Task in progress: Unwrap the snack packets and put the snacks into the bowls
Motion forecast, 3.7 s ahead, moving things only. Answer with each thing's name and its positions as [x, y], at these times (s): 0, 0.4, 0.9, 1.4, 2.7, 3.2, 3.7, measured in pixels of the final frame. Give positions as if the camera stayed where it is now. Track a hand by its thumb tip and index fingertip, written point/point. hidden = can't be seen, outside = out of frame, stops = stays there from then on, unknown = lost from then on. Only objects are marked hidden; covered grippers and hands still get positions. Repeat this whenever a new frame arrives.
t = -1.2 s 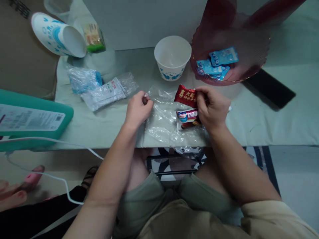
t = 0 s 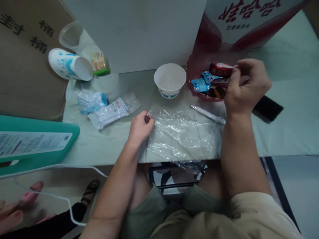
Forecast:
small red snack packet: [222, 69] [212, 75] stops
clear plastic wrap: [180, 136] [181, 137] [168, 133] [169, 134] [178, 139] [170, 130] [170, 141]
left hand: [151, 120]/[151, 120] [153, 118]/[153, 117] [147, 118]/[144, 113] [160, 117]/[157, 106] [165, 132]/[167, 126] [146, 109]/[145, 108] unknown
right hand: [235, 70]/[232, 65] [225, 103]/[220, 96] [184, 131]/[178, 127] [184, 136]/[173, 134] [188, 146]/[191, 151] [191, 149]/[188, 145] [188, 156]/[188, 160]

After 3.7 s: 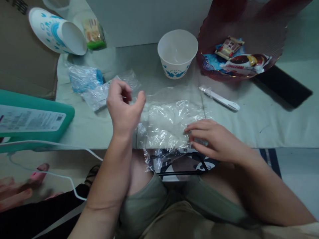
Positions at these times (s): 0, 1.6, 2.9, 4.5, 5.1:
clear plastic wrap: [172, 126] [178, 104] [182, 128] [180, 99] [185, 128]
right hand: [192, 142]/[191, 146] [208, 102]/[204, 107] [194, 136]/[194, 109] [192, 117]/[189, 104] [207, 110]/[203, 104]

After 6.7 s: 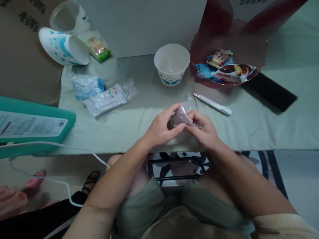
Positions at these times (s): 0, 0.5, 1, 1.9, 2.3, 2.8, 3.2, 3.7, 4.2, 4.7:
clear plastic wrap: [181, 116] [152, 80] hidden hidden hidden hidden hidden hidden hidden hidden
clear plastic wrap: [111, 98] [111, 98] [128, 103] [148, 109] [162, 112] [169, 111] [169, 106] [169, 104] [171, 103] [176, 104]
bunch of white sachets: [107, 100] [107, 100] [118, 104] [141, 112] [162, 115] [170, 112] [167, 108] [169, 106] [172, 106] [180, 107]
white utility knife: [212, 104] [212, 104] [212, 104] [212, 104] [212, 104] [212, 104] [212, 104] [209, 102] [187, 110] [198, 97]
left hand: [185, 125]/[184, 108] [149, 87]/[146, 87] unknown
right hand: [183, 126]/[190, 127] [190, 110]/[186, 111] [191, 108]/[186, 111] [180, 113]/[178, 106] [183, 119]/[185, 105] [180, 125]/[177, 119] [187, 116]/[180, 108] [207, 108]/[208, 98] [188, 111]/[182, 111] [195, 100]/[192, 100]

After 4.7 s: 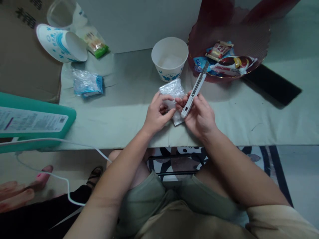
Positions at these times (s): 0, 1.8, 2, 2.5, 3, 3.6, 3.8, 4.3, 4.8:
clear plastic wrap: [173, 100] hidden [177, 111] [172, 111] [174, 110] [171, 107] [172, 103] [164, 116] [159, 118]
bunch of white sachets: [173, 100] hidden [178, 112] [177, 114] [174, 112] [172, 111] [173, 112] [175, 115] [171, 117]
white utility knife: [194, 92] [193, 103] [206, 97] [210, 101] stops
right hand: [192, 94]/[189, 94] [195, 108]/[198, 106] [209, 103]/[211, 100] [196, 117]/[188, 111] [216, 109]/[211, 100] [189, 113]/[183, 99] [191, 111]/[189, 112] [178, 143]/[172, 145] [177, 123]/[172, 111]

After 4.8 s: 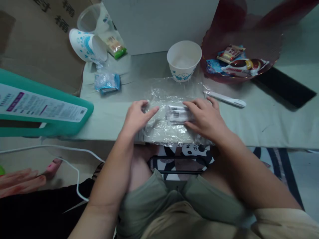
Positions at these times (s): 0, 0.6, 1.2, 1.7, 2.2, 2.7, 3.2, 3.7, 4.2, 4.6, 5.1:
clear plastic wrap: [169, 114] [180, 115] [178, 115] [184, 113] [179, 106] [190, 107] [179, 107] [180, 105] [181, 110] [184, 126] [182, 124]
bunch of white sachets: [180, 114] [236, 74] [223, 55] stops
left hand: [154, 107]/[149, 106] [160, 96]/[159, 99] [157, 95]/[156, 97] [172, 129]/[174, 118] [163, 115]/[166, 118] [165, 122]/[166, 123] [151, 100]/[149, 102] [144, 94]/[140, 92] [170, 107]/[172, 106] [172, 119]/[185, 115] [173, 117]/[172, 100]
right hand: [187, 119]/[182, 108] [227, 80]/[240, 71] [208, 103]/[194, 100] [198, 104]/[196, 92] [197, 134]/[188, 129] [224, 108]/[224, 102] [212, 105]/[216, 100] [221, 102]/[236, 85] [190, 127]/[189, 122] [195, 114]/[200, 104] [191, 116]/[192, 101]

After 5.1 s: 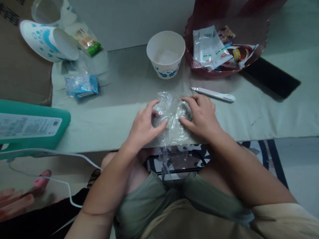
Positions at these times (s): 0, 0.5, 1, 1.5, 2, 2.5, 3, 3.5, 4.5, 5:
clear plastic wrap: [172, 126] [162, 106] [171, 98] [176, 110] [167, 116] [170, 115] [174, 111] [168, 110] [131, 86] [165, 14]
left hand: [162, 120]/[158, 101] [155, 103]/[144, 85] [160, 110]/[160, 102] [158, 113]/[162, 112] [149, 95]/[148, 100] [155, 109]/[146, 91] [164, 108]/[163, 106] [156, 107]/[150, 102] [135, 85]/[125, 91] [166, 24]/[157, 24]
right hand: [181, 116]/[181, 100] [172, 120]/[171, 116] [186, 104]/[180, 97] [187, 107]/[190, 114] [186, 116]/[178, 120] [179, 112]/[181, 97] [182, 105]/[185, 102] [181, 112]/[183, 103] [192, 92]/[184, 102] [193, 92]/[185, 104]

